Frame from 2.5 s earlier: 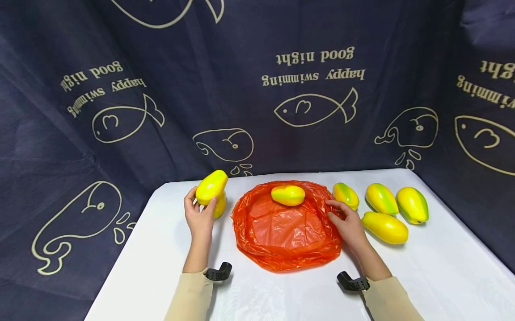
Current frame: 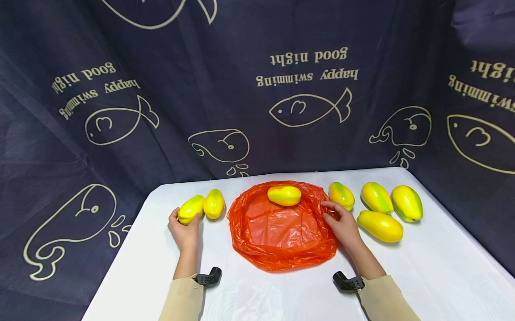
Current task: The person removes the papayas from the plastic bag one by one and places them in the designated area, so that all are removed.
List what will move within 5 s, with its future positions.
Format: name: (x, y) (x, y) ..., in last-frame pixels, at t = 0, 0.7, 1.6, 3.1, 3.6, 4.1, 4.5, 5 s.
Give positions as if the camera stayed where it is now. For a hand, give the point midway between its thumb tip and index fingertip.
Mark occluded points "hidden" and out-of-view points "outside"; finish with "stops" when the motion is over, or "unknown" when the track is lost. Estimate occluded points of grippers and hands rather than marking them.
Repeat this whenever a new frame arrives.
left hand: (186, 213) (184, 211) (202, 190) (275, 189) (277, 188) (278, 189) (278, 190) (279, 194)

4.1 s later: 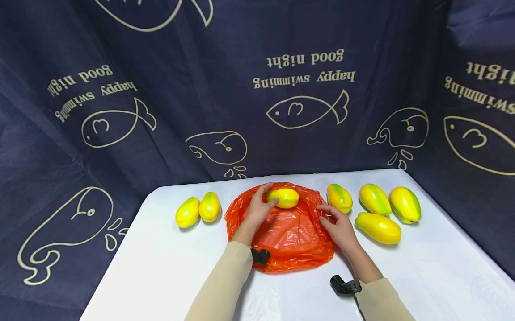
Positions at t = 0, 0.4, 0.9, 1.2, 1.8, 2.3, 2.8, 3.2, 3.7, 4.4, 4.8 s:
yellow papaya: (283, 198) (283, 198) (285, 200) (286, 201) (286, 203) (281, 202) (276, 199) (273, 195) (260, 195) (236, 202) (226, 214)
left hand: (276, 191) (276, 192) (277, 196) (279, 200) (281, 202) (275, 200) (268, 196) (263, 194) (250, 195) (225, 202) (215, 214)

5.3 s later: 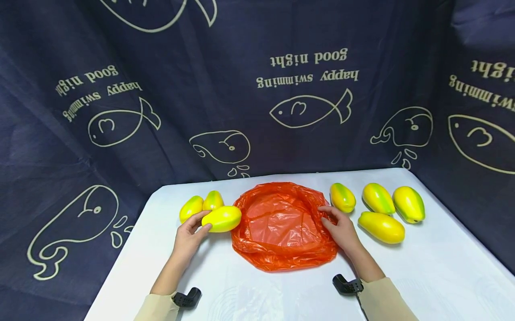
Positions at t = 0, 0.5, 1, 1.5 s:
yellow papaya: (221, 219) (219, 225) (215, 226) (214, 227)
left hand: (210, 219) (207, 224) (204, 226) (200, 226)

